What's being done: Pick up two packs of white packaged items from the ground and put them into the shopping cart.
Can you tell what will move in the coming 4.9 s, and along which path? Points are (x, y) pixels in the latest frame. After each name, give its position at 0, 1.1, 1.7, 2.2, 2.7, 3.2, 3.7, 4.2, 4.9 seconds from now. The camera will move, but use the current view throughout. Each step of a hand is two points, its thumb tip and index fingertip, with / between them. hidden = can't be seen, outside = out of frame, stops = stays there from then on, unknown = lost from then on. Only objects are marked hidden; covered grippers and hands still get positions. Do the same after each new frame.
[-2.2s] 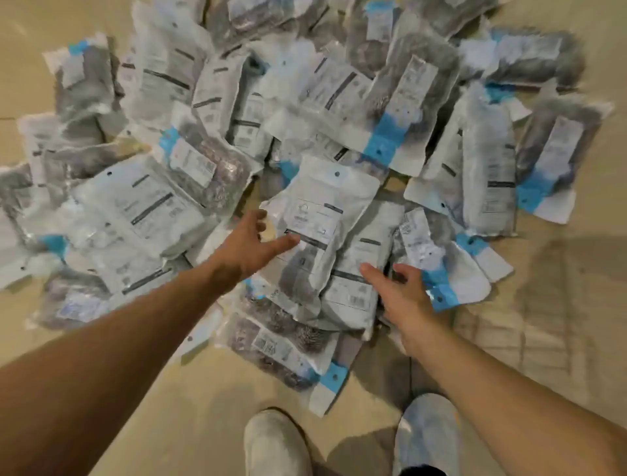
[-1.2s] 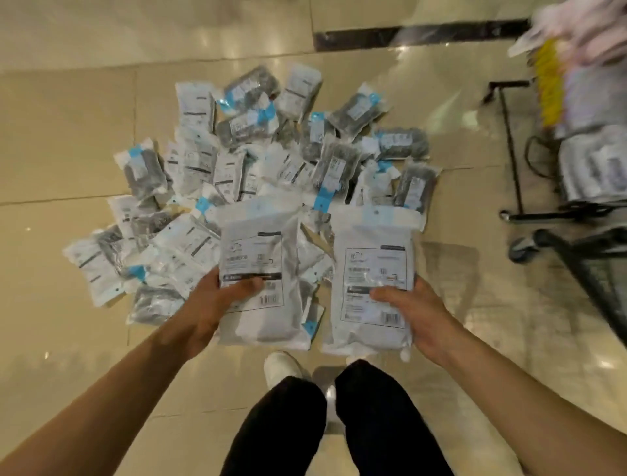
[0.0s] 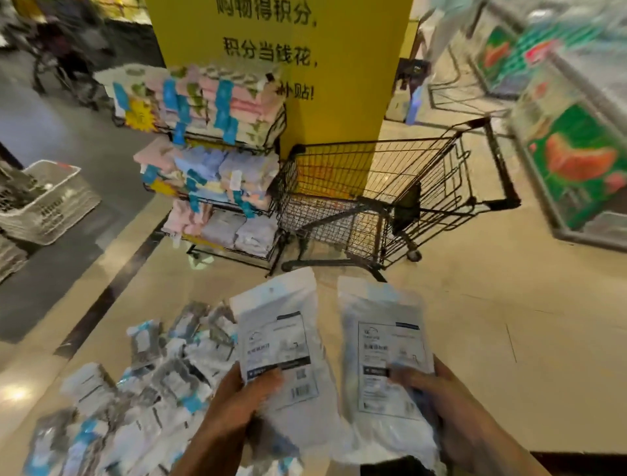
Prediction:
white plastic pack: (284, 365) (346, 189) (335, 164) (306, 204) (303, 210) stops
white plastic pack: (387, 371) (400, 187) (376, 174) (337, 206) (330, 212) stops
left hand: (290, 388)/(285, 358) (350, 174)/(344, 175) (343, 149)/(336, 152) (308, 198)/(307, 195) (307, 204)/(298, 197) (319, 178)/(312, 179) (311, 170)/(312, 166) (309, 215)/(306, 218) (323, 396)/(322, 390)
right hand: (380, 380)/(388, 343) (405, 177)/(404, 168) (377, 162)/(379, 161) (336, 198)/(339, 196) (328, 204)/(331, 207) (350, 181)/(350, 186) (364, 142)/(361, 144) (368, 171)/(367, 171) (296, 251)/(298, 254)

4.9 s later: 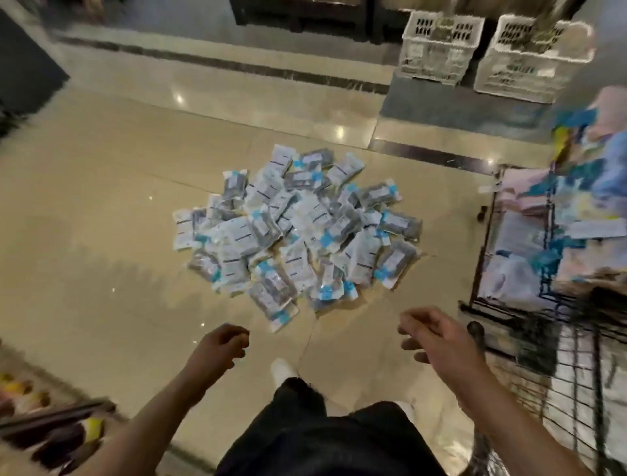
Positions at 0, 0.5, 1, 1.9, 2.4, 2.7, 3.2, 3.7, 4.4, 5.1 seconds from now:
white plastic pack: (232, 268) (232, 268) (232, 268) (228, 264) (208, 263) (162, 216) (123, 164) (140, 182) (365, 439) outside
white plastic pack: (242, 236) (242, 236) (242, 236) (237, 237) (243, 244) (218, 204) (189, 168) (191, 222) outside outside
left hand: (243, 339)/(249, 339) (146, 301)/(154, 301) (145, 243)/(147, 240) (230, 266)/(219, 263) (206, 260)/(207, 259) (158, 214)/(166, 212) (113, 148)/(133, 147) (132, 162)/(162, 165) (386, 425)/(421, 431) outside
right hand: (403, 316)/(400, 320) (259, 281)/(259, 285) (234, 241)/(235, 243) (234, 238)/(248, 237) (237, 251)/(240, 247) (210, 210)/(215, 205) (173, 172)/(196, 161) (161, 233)/(187, 230) outside outside

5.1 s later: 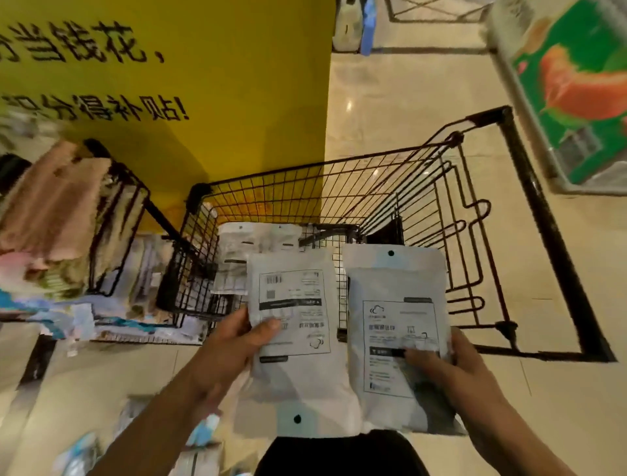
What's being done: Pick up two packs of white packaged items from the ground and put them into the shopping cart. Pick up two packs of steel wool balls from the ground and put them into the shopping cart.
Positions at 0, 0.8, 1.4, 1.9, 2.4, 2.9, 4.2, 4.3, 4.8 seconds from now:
white plastic pack: (296, 342) (297, 251) (303, 258) stops
white plastic pack: (400, 337) (339, 249) (343, 261) stops
left hand: (275, 323)/(281, 307) (292, 246)/(288, 245) (299, 255)/(297, 250) (285, 263)/(278, 252) (272, 254)/(276, 259) (234, 301)/(240, 297) outside outside outside
right hand: (407, 355)/(417, 333) (348, 259)/(347, 254) (348, 268)/(357, 266) (327, 268)/(335, 264) (351, 281)/(350, 273) (360, 284)/(356, 279) outside outside outside

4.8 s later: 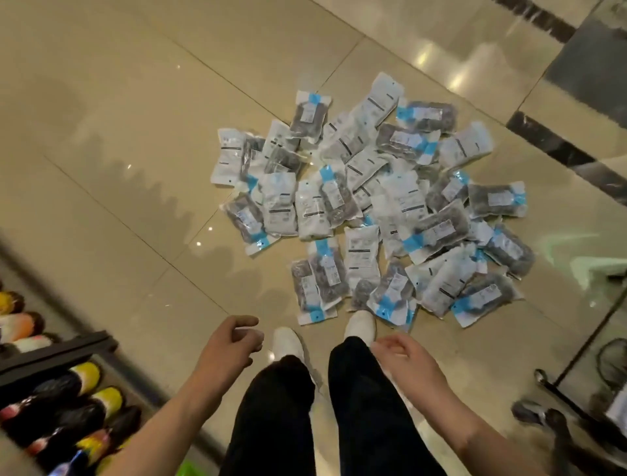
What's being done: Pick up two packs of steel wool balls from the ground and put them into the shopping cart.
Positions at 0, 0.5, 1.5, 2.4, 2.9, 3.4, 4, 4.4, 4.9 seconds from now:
steel wool pack with blue stripe: (309, 292) (309, 292) (292, 280) (501, 167) outside outside outside outside outside
steel wool pack with blue stripe: (329, 271) (329, 271) (356, 270) outside outside hidden hidden outside outside
left hand: (261, 336)/(260, 325) (304, 286)/(289, 277) (297, 269)/(296, 264) outside/(544, 95) unknown
right hand: (371, 343)/(376, 343) (335, 270)/(346, 268) (351, 275)/(362, 265) outside unknown

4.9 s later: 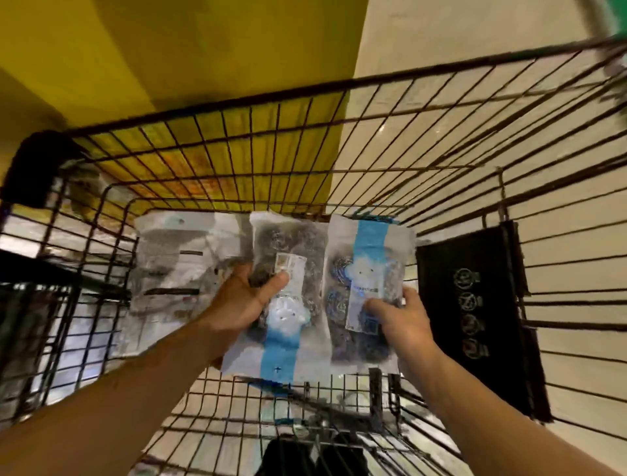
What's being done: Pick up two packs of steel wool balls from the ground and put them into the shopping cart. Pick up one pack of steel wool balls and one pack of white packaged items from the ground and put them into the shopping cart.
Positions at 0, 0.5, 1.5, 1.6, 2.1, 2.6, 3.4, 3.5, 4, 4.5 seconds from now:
steel wool pack with blue stripe: (282, 296) (292, 289) (294, 277) stops
steel wool pack with blue stripe: (365, 292) (364, 285) (364, 270) stops
left hand: (289, 273)/(280, 270) (293, 310)/(259, 286) unknown
right hand: (365, 306)/(382, 289) (367, 320)/(395, 315) unknown

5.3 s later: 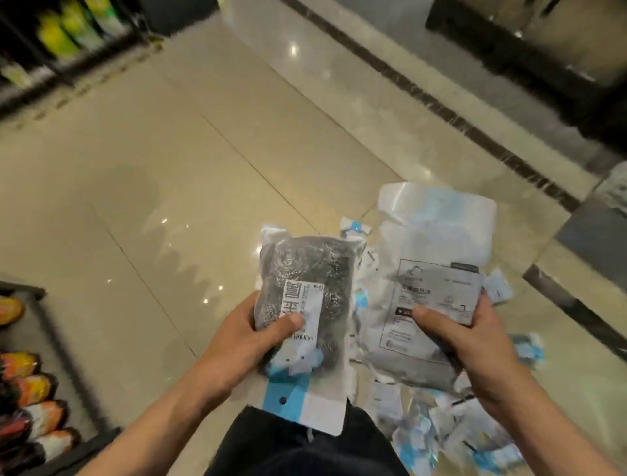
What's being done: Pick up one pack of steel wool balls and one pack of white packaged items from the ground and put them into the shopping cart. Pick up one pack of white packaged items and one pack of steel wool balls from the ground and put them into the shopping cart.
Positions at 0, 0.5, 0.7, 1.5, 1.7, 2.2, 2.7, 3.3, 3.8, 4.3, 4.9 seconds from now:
steel wool pack with blue stripe: (302, 324) (382, 260) (397, 288) outside outside outside hidden outside outside outside hidden
white plastic pack: (429, 287) (511, 347) (502, 431) outside hidden hidden hidden hidden outside outside hidden
left hand: (299, 317)/(294, 302) (398, 252)/(401, 229) (427, 286)/(427, 262) outside outside unknown
right hand: (406, 313)/(427, 283) (485, 365)/(536, 343) (470, 434)/(535, 437) unknown

